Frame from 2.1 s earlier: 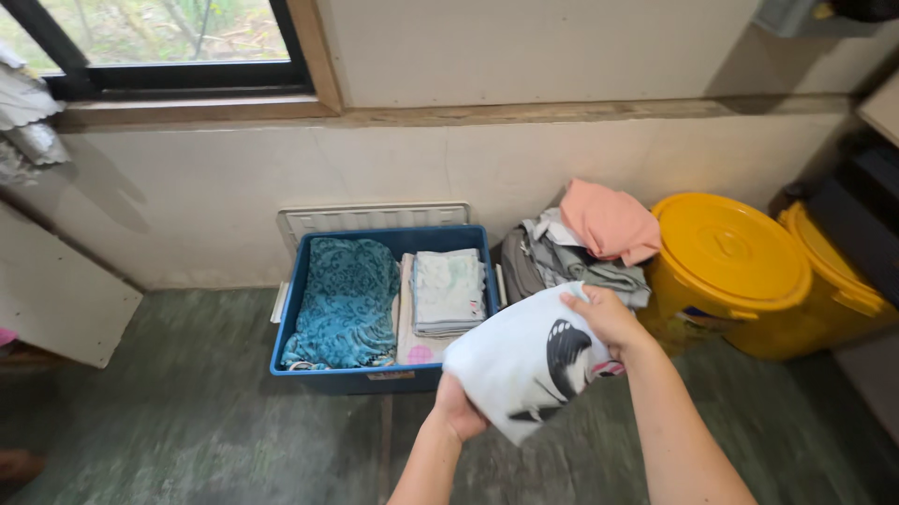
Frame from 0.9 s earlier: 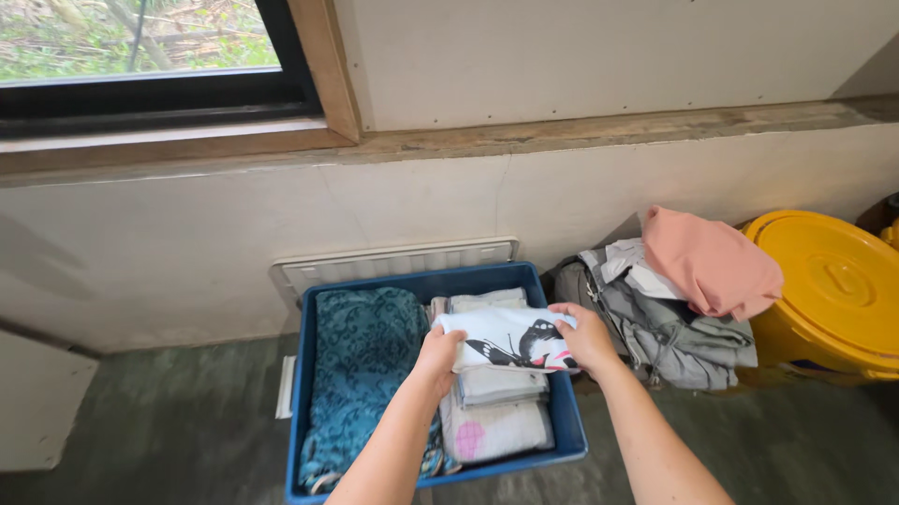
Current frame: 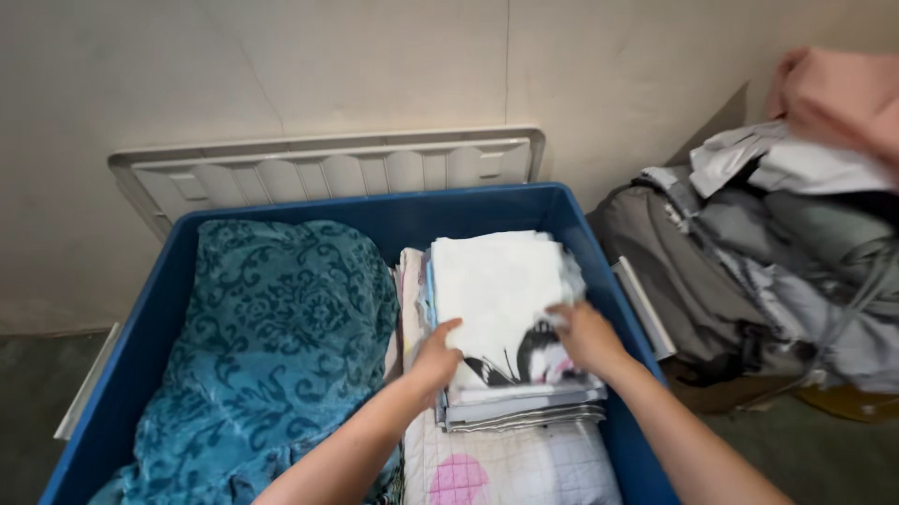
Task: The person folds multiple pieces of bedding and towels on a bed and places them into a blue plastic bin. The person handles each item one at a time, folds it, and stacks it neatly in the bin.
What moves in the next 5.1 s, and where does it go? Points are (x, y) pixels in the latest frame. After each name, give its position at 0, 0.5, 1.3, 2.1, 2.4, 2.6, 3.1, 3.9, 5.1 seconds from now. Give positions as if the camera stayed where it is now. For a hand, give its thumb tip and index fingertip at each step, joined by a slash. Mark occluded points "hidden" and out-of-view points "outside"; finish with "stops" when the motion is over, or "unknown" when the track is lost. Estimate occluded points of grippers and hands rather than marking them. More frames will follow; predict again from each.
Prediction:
white cloth with black butterfly print: (503, 311) (503, 324) (485, 313) (493, 318) (496, 324) (503, 321) (494, 324) (493, 319) (504, 317)
left hand: (455, 351)/(459, 315) (466, 364)/(456, 322) (437, 374)/(447, 359) (455, 361)/(425, 329) (458, 356)/(436, 333) (452, 313)/(434, 301) (455, 270)/(442, 263) (453, 257)/(448, 250) (527, 363)/(519, 323)
right hand: (558, 330)/(549, 310) (568, 335)/(557, 304) (561, 337)/(550, 331) (553, 362)/(536, 361) (544, 399)/(535, 371) (523, 332)/(522, 313) (493, 287)/(507, 256) (480, 275)/(488, 245) (539, 249)/(531, 235)

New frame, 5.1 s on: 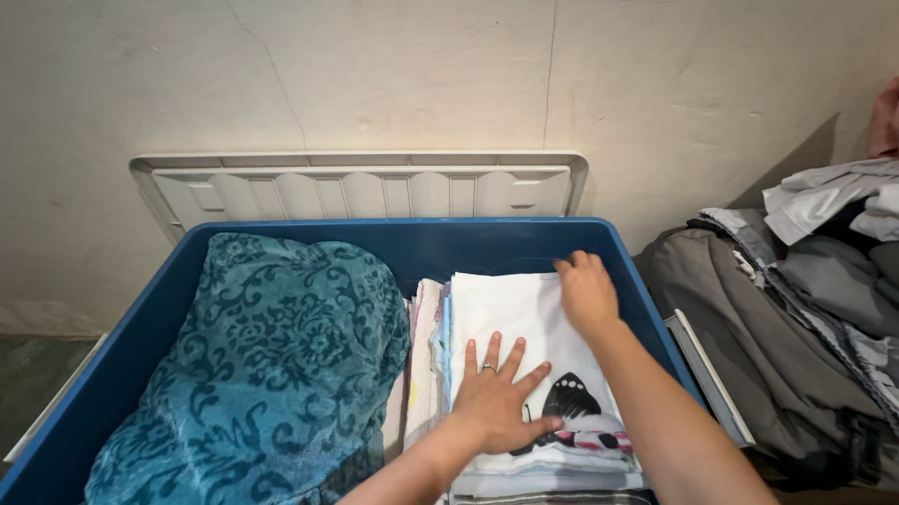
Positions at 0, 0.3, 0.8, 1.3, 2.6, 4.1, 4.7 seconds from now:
white cloth with black butterfly print: (525, 359) (518, 356) (526, 345) (514, 344) stops
left hand: (554, 418)/(543, 367) (504, 318)/(492, 285) (474, 336)/(458, 306) (477, 382)/(461, 357) (514, 336)/(499, 290) (476, 312)/(446, 280) (472, 311)/(485, 270)
right hand: (568, 282)/(559, 264) (512, 319)/(522, 279) (533, 400)/(530, 369) (557, 418)/(542, 390) (516, 311)/(528, 274) (500, 330)/(526, 284) (460, 380)/(488, 328)

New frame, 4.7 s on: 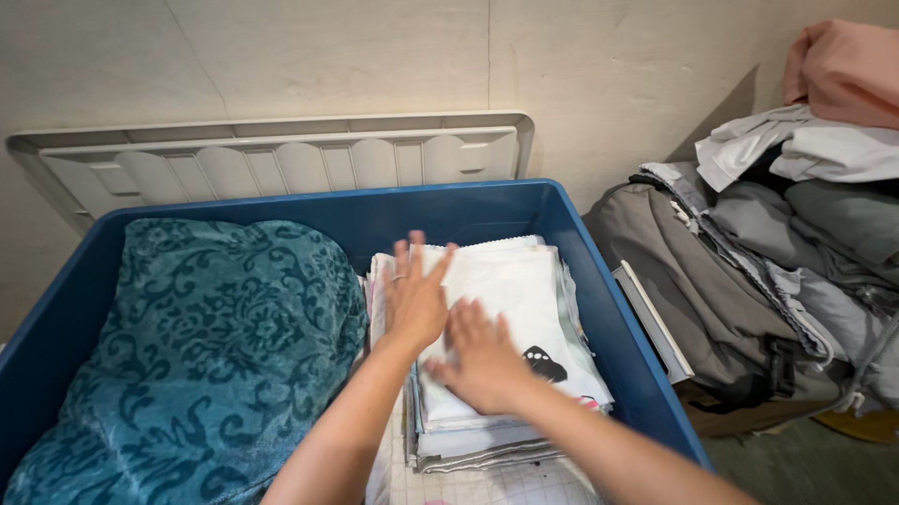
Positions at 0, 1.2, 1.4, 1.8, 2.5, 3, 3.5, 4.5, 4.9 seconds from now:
left hand: (441, 293)/(452, 249) (566, 436)/(595, 410) (567, 446)/(585, 393) (496, 359)/(488, 288) (606, 94)/outside unknown
right hand: (431, 364)/(458, 309) (502, 284)/(503, 252) (495, 284)/(504, 247) (503, 282)/(519, 230) (615, 88)/outside unknown

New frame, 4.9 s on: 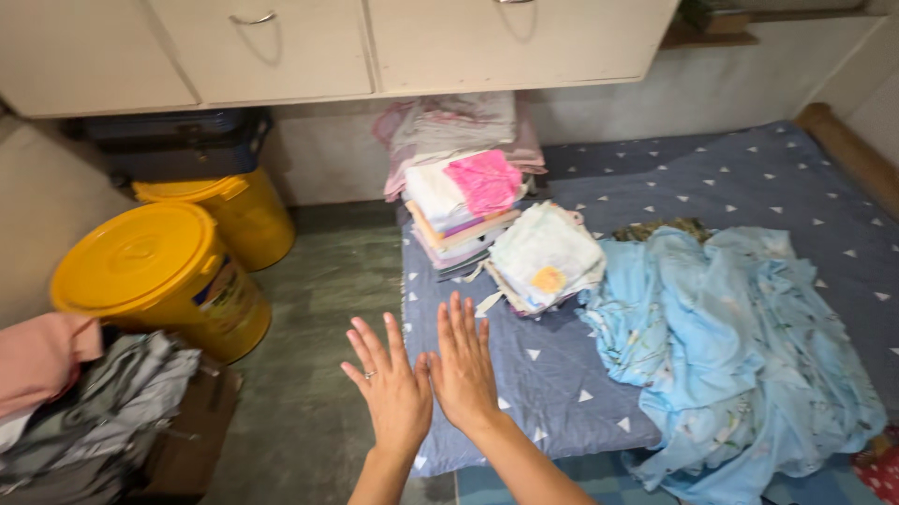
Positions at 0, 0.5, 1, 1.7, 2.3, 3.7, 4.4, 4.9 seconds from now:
white cloth with orange flower and green leaf print: (546, 254) (546, 254) (546, 254) (560, 253) (565, 253) (575, 219) (429, 323) (298, 450)
left hand: (423, 355)/(385, 317) (551, 282)/(546, 261) (584, 256)/(585, 248) (551, 287)/(520, 285) (552, 290)/(545, 301) (564, 247)/(567, 239) (378, 356)/(395, 318) outside/(185, 472)
right hand: (434, 356)/(447, 305) (560, 281)/(572, 239) (588, 259)/(598, 231) (593, 243)/(600, 224) (614, 236)/(619, 240) (583, 219)/(578, 197) (462, 277)/(440, 275) (317, 385)/(303, 384)

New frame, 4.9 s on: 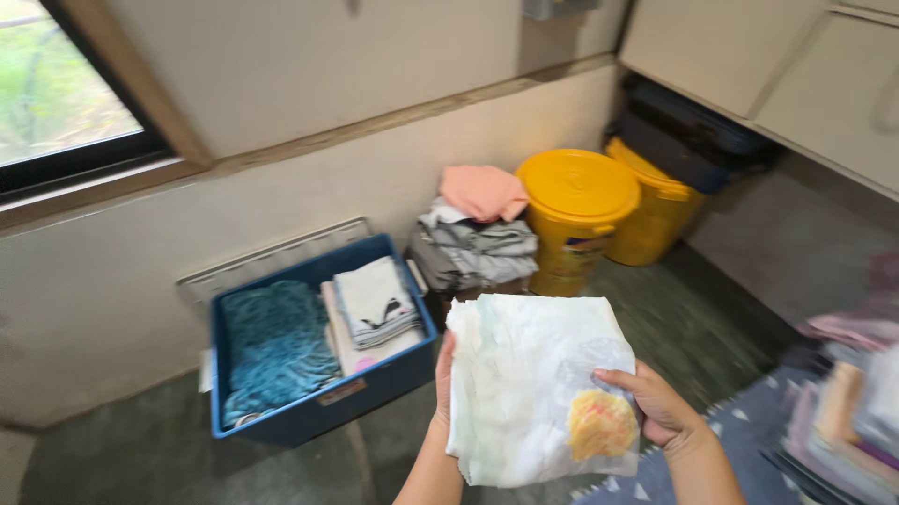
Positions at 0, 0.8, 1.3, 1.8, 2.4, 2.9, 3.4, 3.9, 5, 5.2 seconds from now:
white cloth with orange flower and green leaf print: (541, 389) (422, 301) (338, 250) (340, 254) (371, 289) (383, 286) (379, 290) (378, 291) (375, 264) (366, 242)
left hand: (452, 333)/(498, 320) (384, 294)/(388, 281) (339, 263)/(335, 245) (333, 261)/(327, 242) (344, 289)/(355, 292) (350, 282)/(354, 279) (356, 286)/(348, 276) (348, 288)/(349, 276) (357, 262)/(357, 248) (346, 243)/(342, 226)
right hand: (598, 373)/(585, 358) (452, 271)/(446, 274) (364, 246)/(375, 239) (361, 240)/(351, 248) (383, 259)/(373, 269) (396, 259)/(400, 254) (415, 302)/(408, 296) (403, 317)/(399, 305) (395, 251)/(385, 247) (397, 242)/(383, 235)

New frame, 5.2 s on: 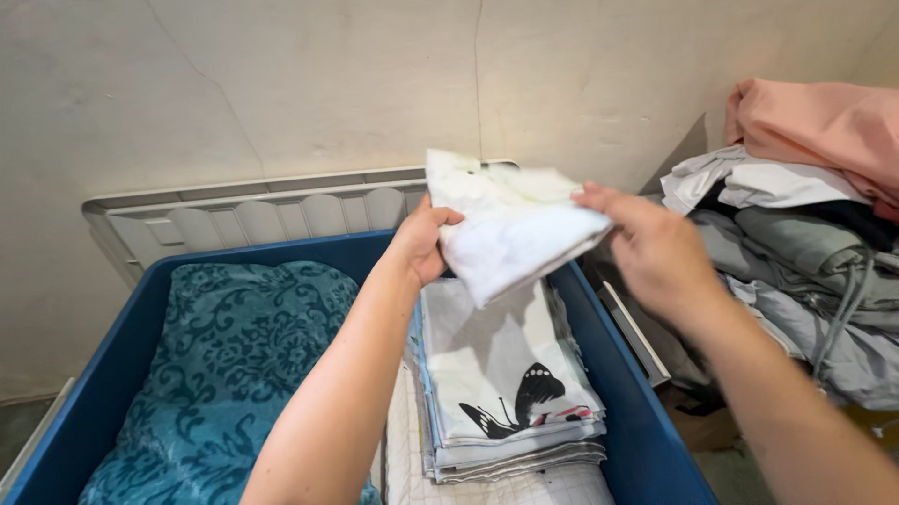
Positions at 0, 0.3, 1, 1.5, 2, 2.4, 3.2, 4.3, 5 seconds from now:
white cloth with orange flower and green leaf print: (511, 224) (493, 330) (499, 343) (508, 358) (499, 356) (499, 357) (481, 317) (489, 343) (494, 343)
left hand: (457, 221)/(455, 186) (444, 330)/(441, 305) (460, 400)/(445, 330) (466, 391)/(462, 338) (563, 437)/(580, 412) (562, 419)/(583, 397) (470, 319)/(481, 315) (442, 306)/(420, 281) (457, 322)/(435, 283)
right hand: (626, 232)/(588, 202) (568, 381)/(525, 356) (581, 392)/(558, 388) (577, 357)/(551, 329) (523, 293)/(515, 273) (522, 286)/(521, 276) (504, 284)/(524, 348) (534, 384)/(516, 367) (538, 365)/(534, 342)

